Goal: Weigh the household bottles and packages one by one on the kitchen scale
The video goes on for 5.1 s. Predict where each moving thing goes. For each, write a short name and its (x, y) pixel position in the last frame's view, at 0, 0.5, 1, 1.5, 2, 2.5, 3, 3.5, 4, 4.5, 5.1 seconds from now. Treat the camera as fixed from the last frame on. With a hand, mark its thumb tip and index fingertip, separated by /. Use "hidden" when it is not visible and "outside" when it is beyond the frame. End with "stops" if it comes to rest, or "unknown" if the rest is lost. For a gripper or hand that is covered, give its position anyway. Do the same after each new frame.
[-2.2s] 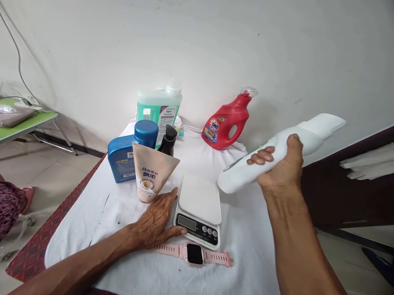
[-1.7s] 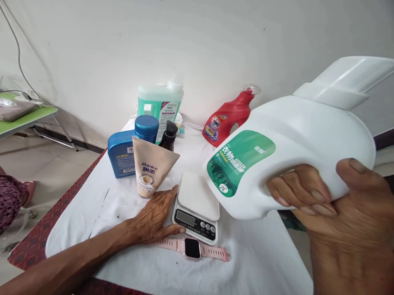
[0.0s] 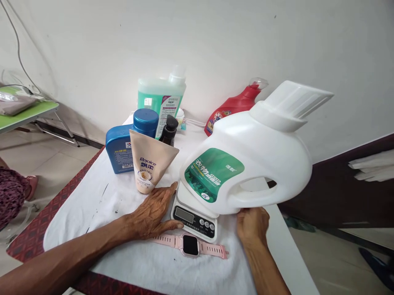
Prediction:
white detergent jug with green label: (249, 157) (249, 157) (263, 153) (284, 145) (280, 139) (272, 129) (269, 115) stops
dark olive pump bottle: (167, 135) (167, 135) (167, 135) (167, 135) (167, 135) (167, 135) (167, 135) (167, 135) (171, 135) (214, 172) (220, 177)
right hand: (242, 192)/(249, 205) (233, 192)/(232, 190) unknown

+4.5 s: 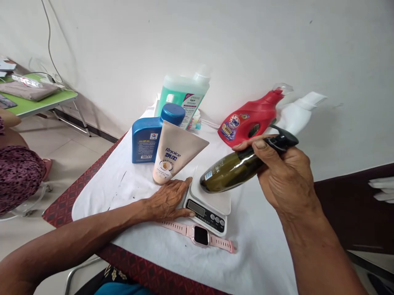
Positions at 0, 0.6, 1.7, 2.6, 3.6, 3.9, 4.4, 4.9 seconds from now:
dark olive pump bottle: (240, 166) (241, 174) (236, 174) (257, 164) (253, 136) (256, 134) stops
blue plastic bottle: (151, 135) (151, 135) (151, 135) (151, 135) (151, 135) (151, 135) (154, 136) (208, 123)
right hand: (252, 136)/(246, 145) (320, 170)/(273, 161) (235, 186)/(235, 190) (233, 164)/(244, 159) (236, 139)/(259, 137) (198, 124)/(201, 110) (160, 123)/(167, 115) (202, 120)/(218, 110)

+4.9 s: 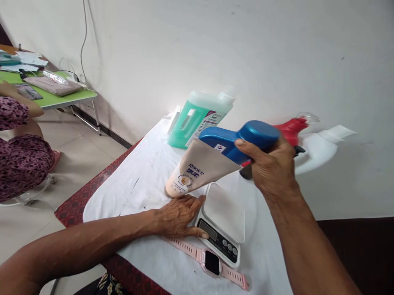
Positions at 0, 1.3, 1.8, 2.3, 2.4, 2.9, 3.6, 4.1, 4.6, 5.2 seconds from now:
blue plastic bottle: (234, 143) (292, 206) (292, 206) (292, 206) (292, 206) (309, 205) (305, 187) (341, 193) stops
beige Rejoice conditioner tube: (197, 170) (197, 170) (197, 170) (197, 170) (197, 170) (197, 170) (197, 170) (197, 170) (213, 162) (295, 202)
left hand: (213, 243)/(208, 199) (210, 239)/(212, 197) (210, 238)/(212, 197) (210, 238)/(212, 197) (210, 239)/(212, 198) (211, 239)/(211, 198) (212, 239)/(213, 198) (214, 241)/(212, 201) (214, 240)/(207, 207) (214, 239)/(210, 199)

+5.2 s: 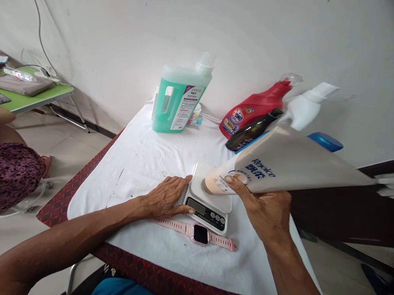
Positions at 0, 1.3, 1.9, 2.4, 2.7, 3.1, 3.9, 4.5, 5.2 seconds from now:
beige Rejoice conditioner tube: (271, 166) (230, 159) (225, 160) (259, 124) (261, 128) (283, 134) stops
translucent jug of green liquid: (181, 97) (181, 97) (181, 97) (181, 97) (181, 97) (181, 97) (186, 102) (187, 120) (270, 155)
left hand: (199, 214)/(195, 178) (199, 195)/(194, 168) (236, 189)/(223, 172) (262, 148)/(251, 142) (256, 152)/(248, 138) (257, 137)/(251, 111) (191, 92)/(168, 106) (202, 113)/(151, 145) (296, 160)/(233, 169)
right hand: (225, 175)/(231, 177) (281, 186)/(242, 193) (295, 187)/(251, 197) (290, 185)/(252, 196) (280, 182)/(249, 194) (270, 180)/(242, 193) (273, 178)/(244, 192) (279, 180)/(246, 193) (283, 182)/(250, 194)

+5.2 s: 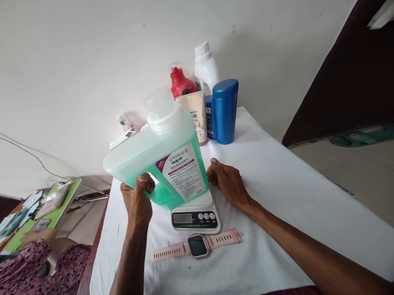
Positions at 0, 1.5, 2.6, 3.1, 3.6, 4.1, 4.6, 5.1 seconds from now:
translucent jug of green liquid: (163, 160) (159, 161) (170, 153) (235, 105) (224, 115) (222, 118) stops
white cardboard box: (119, 142) (119, 142) (119, 142) (119, 142) (119, 142) (119, 142) (130, 146) (125, 159)
left hand: (144, 171)/(144, 191) (161, 186)/(158, 190) (141, 153)/(133, 172) (197, 85)/(187, 116) (181, 96)/(195, 108) (133, 134)/(116, 137) (127, 148)/(114, 142) (111, 156)/(106, 158)
right hand: (212, 158)/(211, 180) (215, 161)/(213, 184) (242, 161)/(231, 188) (283, 153)/(264, 160) (250, 156)/(241, 149) (240, 157)/(237, 156) (240, 157)/(236, 160) (238, 156)/(234, 161)

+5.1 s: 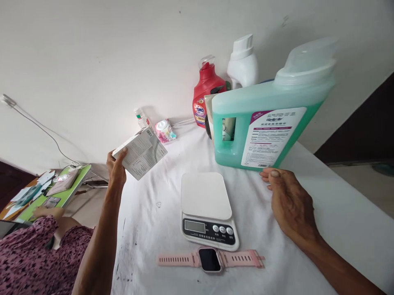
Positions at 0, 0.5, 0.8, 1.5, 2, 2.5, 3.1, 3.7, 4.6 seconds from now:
white cardboard box: (140, 152) (200, 181) (201, 181) (201, 181) (201, 181) (185, 175) (194, 130) (201, 133) (201, 133)
small pink and teal soft pack: (165, 131) (165, 131) (165, 131) (165, 131) (165, 131) (165, 131) (165, 131) (165, 130) (154, 151)
left hand: (126, 147)/(120, 148) (184, 186)/(167, 168) (137, 171)/(159, 161) (162, 171)/(166, 180) (145, 187)/(158, 160) (175, 183)/(156, 167) (201, 135)/(182, 133) (175, 130)/(158, 129) (155, 152)/(150, 153)
right hand: (271, 169)/(262, 173) (276, 171)/(263, 176) (274, 171)/(262, 176) (270, 171)/(260, 175) (270, 169)/(259, 175) (273, 169)/(259, 178) (269, 169)/(261, 179) (263, 168)/(257, 179) (257, 174)/(257, 177)

